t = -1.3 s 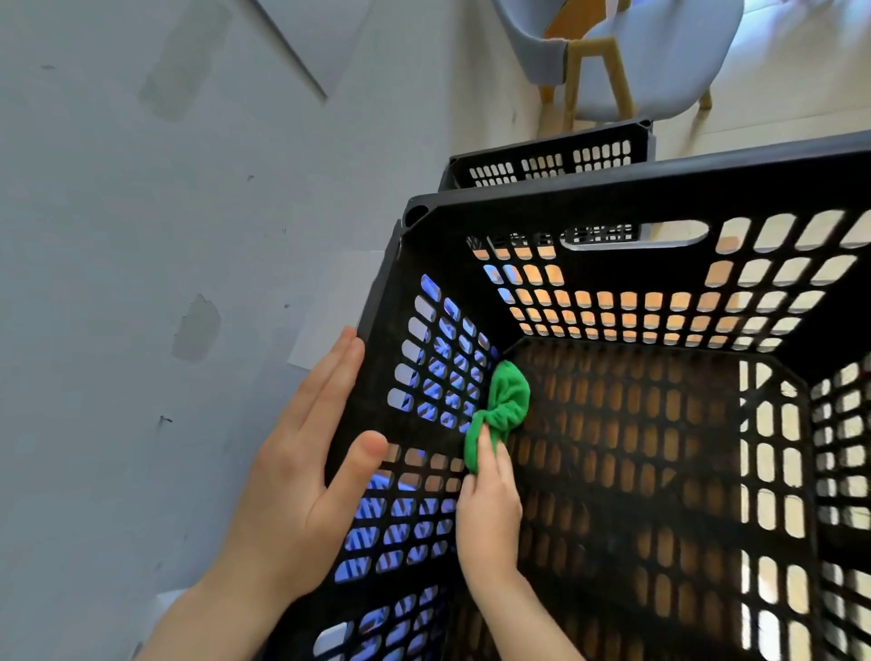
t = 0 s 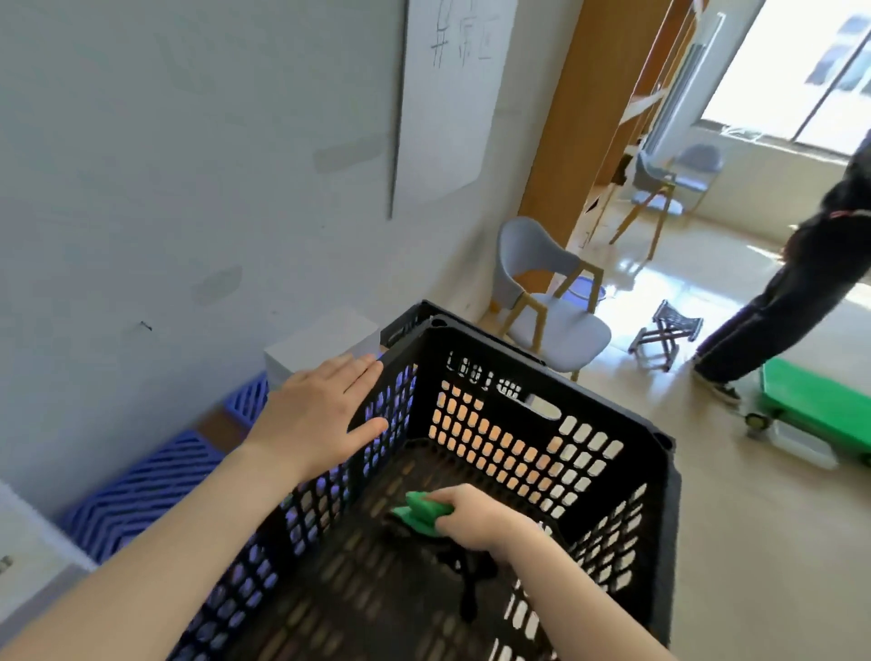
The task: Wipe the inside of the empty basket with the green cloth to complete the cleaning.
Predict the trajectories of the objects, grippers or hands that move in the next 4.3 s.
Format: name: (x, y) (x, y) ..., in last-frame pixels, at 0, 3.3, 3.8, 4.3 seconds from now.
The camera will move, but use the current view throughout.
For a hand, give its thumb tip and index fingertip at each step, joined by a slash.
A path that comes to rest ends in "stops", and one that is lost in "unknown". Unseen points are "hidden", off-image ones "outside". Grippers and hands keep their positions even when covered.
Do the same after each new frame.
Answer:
green cloth with black trim: (422, 515) (450, 393) (441, 404) (455, 392)
right hand: (435, 525)/(414, 502) (465, 390)/(460, 392) (468, 439)/(463, 443) (471, 399)/(468, 401)

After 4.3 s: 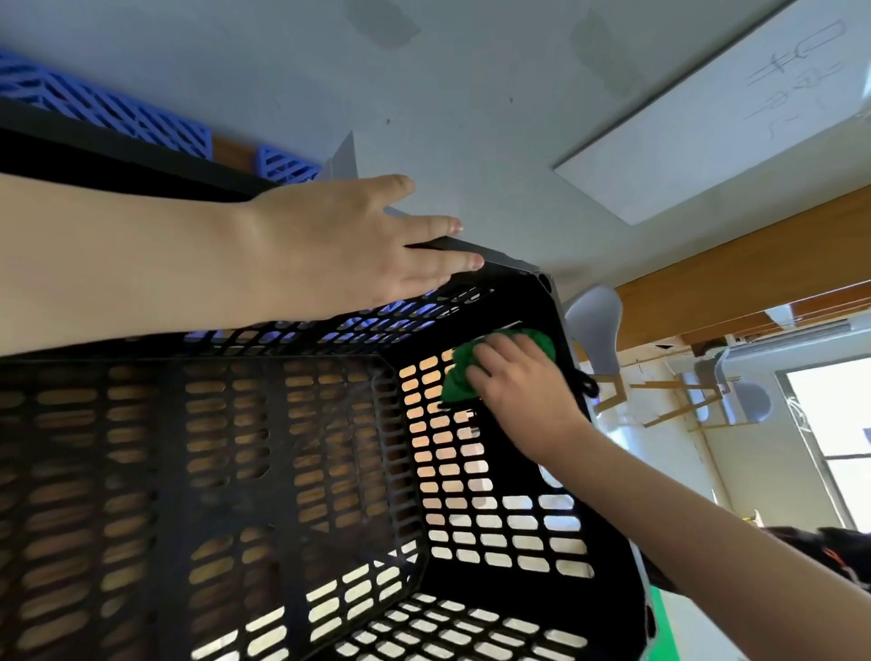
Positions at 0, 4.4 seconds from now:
green cloth with black trim: (483, 361) (487, 336)
right hand: (493, 383)/(483, 381) (520, 354)/(507, 350)

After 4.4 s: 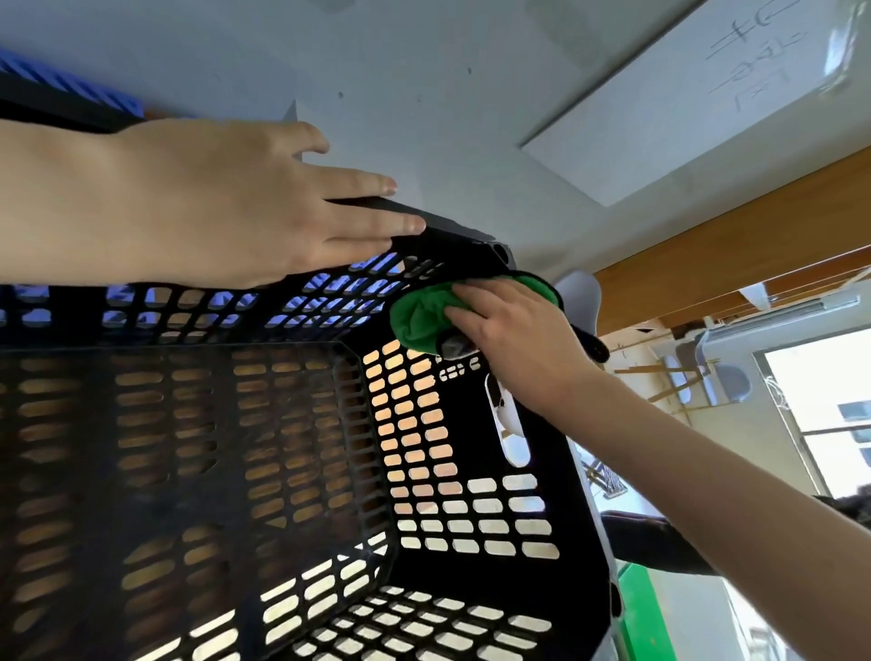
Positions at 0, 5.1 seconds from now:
green cloth with black trim: (442, 312) (483, 501)
right hand: (475, 328)/(465, 327) (479, 574)/(479, 586)

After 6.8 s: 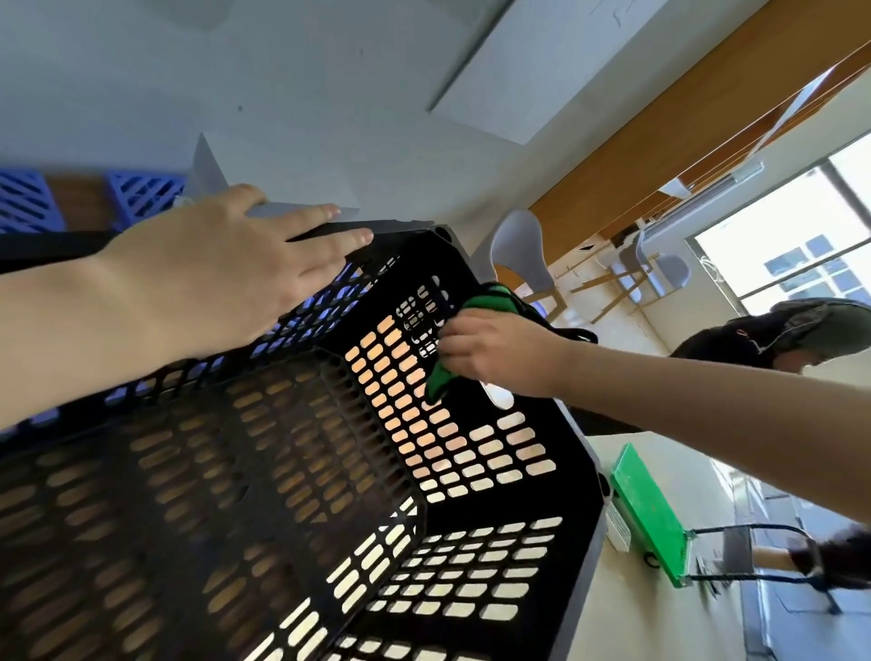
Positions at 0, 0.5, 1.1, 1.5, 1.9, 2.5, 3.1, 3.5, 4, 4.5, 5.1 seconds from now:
green cloth with black trim: (470, 327) (409, 338) (390, 349) (379, 381) (431, 436) (519, 474) (417, 513) (311, 540) outside (162, 640) (369, 528)
left hand: (291, 299)/(355, 250) (290, 296)/(350, 249) (289, 292)/(354, 251) (289, 294)/(354, 251) (287, 293)/(354, 248) (305, 313)/(358, 260) (291, 462)/(278, 345) (271, 510)/(248, 285) (234, 524)/(319, 350) (84, 395)/(85, 302) (327, 522)/(269, 453)
right hand: (457, 372)/(454, 370) (418, 376)/(406, 384) (395, 376)/(400, 385) (400, 413)/(399, 419) (454, 477)/(437, 491) (538, 495)/(501, 481) (488, 473)/(534, 365) (377, 531)/(413, 445) outside/(306, 419) (333, 652)/(328, 499) (612, 567)/(619, 269)

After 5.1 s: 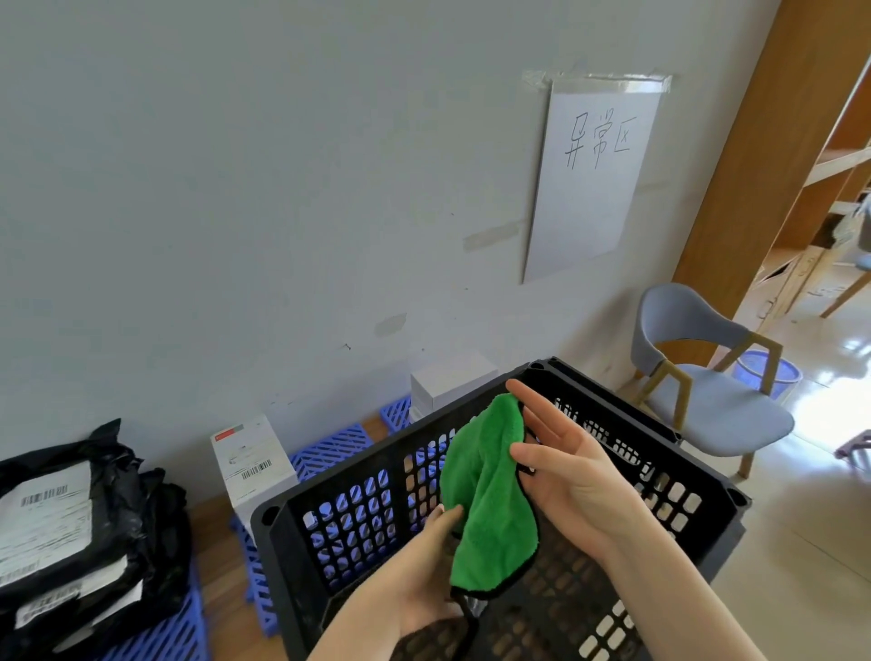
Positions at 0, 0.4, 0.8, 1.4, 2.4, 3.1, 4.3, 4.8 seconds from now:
green cloth with black trim: (490, 497) (496, 495) (490, 501) (484, 488) (450, 515) (425, 565) outside outside
left hand: (483, 507)/(472, 509) (478, 523)/(415, 458) (409, 470)/(411, 444) (411, 451)/(417, 449) (416, 479)/(425, 469) (366, 617)/(342, 578) outside outside
right hand: (504, 456)/(500, 388) (534, 445)/(534, 383) (563, 483)/(550, 444) (551, 452)/(553, 454) (450, 513)/(427, 466) (432, 548)/(394, 539) outside outside

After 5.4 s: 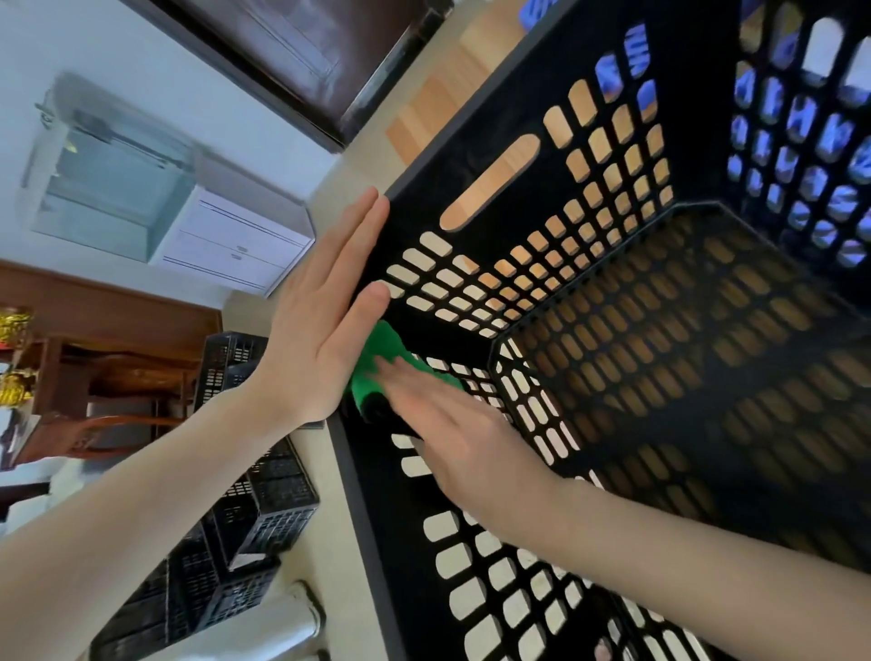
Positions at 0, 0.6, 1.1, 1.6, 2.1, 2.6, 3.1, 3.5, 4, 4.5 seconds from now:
green cloth with black trim: (385, 365) (462, 386) (482, 406) (414, 435) (512, 432) (474, 461) (482, 465) (510, 451) (432, 434) (491, 392)
right hand: (423, 414)/(379, 365) (486, 426)/(452, 374) (537, 466)/(487, 417) (474, 487)/(410, 437) (556, 481)/(503, 427) (523, 513)/(469, 477) (533, 526)/(472, 458) (569, 530)/(504, 466) (479, 495)/(430, 433) (508, 416)/(485, 376)

